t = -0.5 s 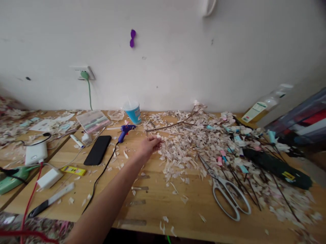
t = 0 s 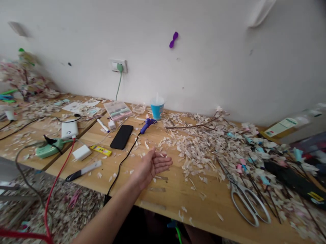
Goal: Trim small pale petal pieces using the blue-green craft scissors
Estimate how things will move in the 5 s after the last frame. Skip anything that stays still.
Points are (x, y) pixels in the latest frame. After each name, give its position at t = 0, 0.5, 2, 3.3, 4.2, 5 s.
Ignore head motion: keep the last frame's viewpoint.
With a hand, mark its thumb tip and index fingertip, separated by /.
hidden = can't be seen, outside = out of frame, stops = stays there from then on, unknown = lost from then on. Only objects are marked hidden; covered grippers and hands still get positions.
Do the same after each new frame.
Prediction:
blue-green craft scissors: (176, 228) (190, 217) (165, 203) (167, 210) (168, 211) (168, 212)
small pale petal piece: (164, 154) (154, 179) (156, 191) (157, 196) (158, 200) (157, 199)
left hand: (158, 149)/(164, 156) (156, 177)/(153, 174) (162, 192)/(159, 187) (159, 197)/(154, 188) (159, 200)/(159, 200) (161, 205)/(160, 204)
right hand: (175, 221)/(175, 212) (177, 217)/(182, 204) (163, 218)/(164, 208) (167, 223)/(168, 221) (170, 227)/(169, 223) (172, 228)/(169, 217)

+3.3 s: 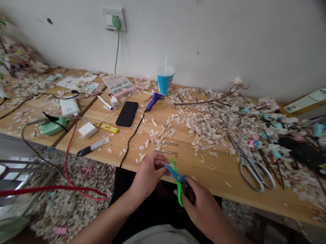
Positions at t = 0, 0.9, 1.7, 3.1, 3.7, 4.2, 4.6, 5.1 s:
small pale petal piece: (170, 167) (172, 171) (170, 170) (171, 169) (171, 173) (174, 173) stops
left hand: (172, 169)/(166, 161) (173, 171)/(172, 171) (175, 175)/(173, 175) (176, 174)/(173, 173) (173, 175)/(172, 176) (176, 174)/(175, 176) stops
right hand: (179, 190)/(180, 188) (182, 193)/(180, 189) (183, 193)/(180, 185) (180, 194)/(178, 188) (179, 195)/(177, 188) (184, 195)/(180, 187) (182, 195)/(180, 187) (181, 196)/(180, 192)

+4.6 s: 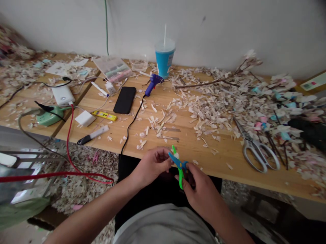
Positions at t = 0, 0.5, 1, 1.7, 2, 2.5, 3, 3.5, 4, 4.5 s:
small pale petal piece: (176, 157) (176, 157) (176, 160) (176, 159) (176, 159) (175, 160) (174, 159) (171, 158) stops
right hand: (183, 177)/(181, 171) (182, 179)/(181, 175) (181, 179)/(181, 176) (179, 180)/(178, 176) (179, 181)/(178, 176) (180, 181)/(180, 177) (180, 182)/(182, 174) (179, 183)/(180, 179) (179, 180)/(180, 176) (183, 179)/(182, 175)

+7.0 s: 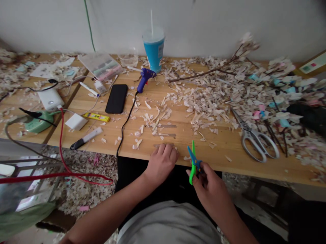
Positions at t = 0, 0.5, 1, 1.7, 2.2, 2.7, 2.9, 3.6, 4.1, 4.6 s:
blue-green craft scissors: (194, 162) (209, 163) (195, 158) (190, 156) (186, 156) (191, 158) (193, 159) (177, 171) (176, 173) (179, 174)
small pale petal piece: hidden (180, 158) (178, 164) (179, 167) (178, 167) (177, 165) (178, 165) (168, 158) (168, 164) (170, 168)
left hand: (174, 154)/(173, 155) (176, 159)/(178, 161) (175, 165)/(175, 169) (175, 168)/(176, 172) (173, 169)/(175, 173) (177, 166)/(177, 161) (177, 164)/(177, 160) (170, 158)/(165, 155) (172, 166)/(167, 160) (177, 169)/(170, 164)
right hand: (190, 172)/(194, 172) (192, 167)/(195, 160) (182, 164)/(187, 156) (179, 167)/(186, 155) (177, 167)/(184, 156) (178, 163)/(185, 156) (179, 164)/(186, 157) (171, 188)/(175, 179) (174, 190)/(176, 184) (178, 189)/(178, 183)

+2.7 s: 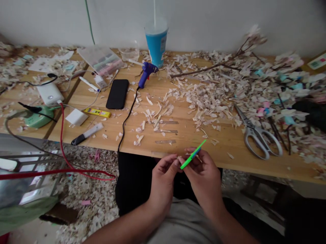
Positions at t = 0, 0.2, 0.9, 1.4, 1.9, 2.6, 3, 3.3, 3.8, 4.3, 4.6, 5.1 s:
blue-green craft scissors: (194, 155) (195, 155) (179, 168) (178, 169) (181, 171) (182, 170) (182, 173) (183, 174) (190, 173) (180, 172) (179, 171) (194, 171)
small pale petal piece: (179, 161) (180, 161) (170, 154) (171, 160) (172, 164) (173, 161) (172, 164) (171, 165) (171, 162) (171, 162) (170, 160) (166, 157)
left hand: (179, 162)/(179, 157) (179, 160)/(179, 156) (172, 154)/(167, 151) (175, 161)/(169, 156) (179, 165)/(173, 160) (178, 162)/(173, 158) (176, 168)/(170, 159) (174, 169)/(166, 157) (174, 163)/(161, 157) (176, 163)/(166, 155) (175, 162)/(164, 154) (170, 157)/(163, 152)
right hand: (180, 159)/(188, 152) (182, 160)/(189, 153) (173, 184)/(177, 175) (175, 185)/(178, 180) (180, 185)/(180, 179) (184, 183)/(184, 179) (182, 188)/(184, 186) (184, 190)/(186, 191) (187, 183)/(187, 186) (177, 186)/(178, 181) (179, 186)/(179, 183) (191, 183)/(188, 185)

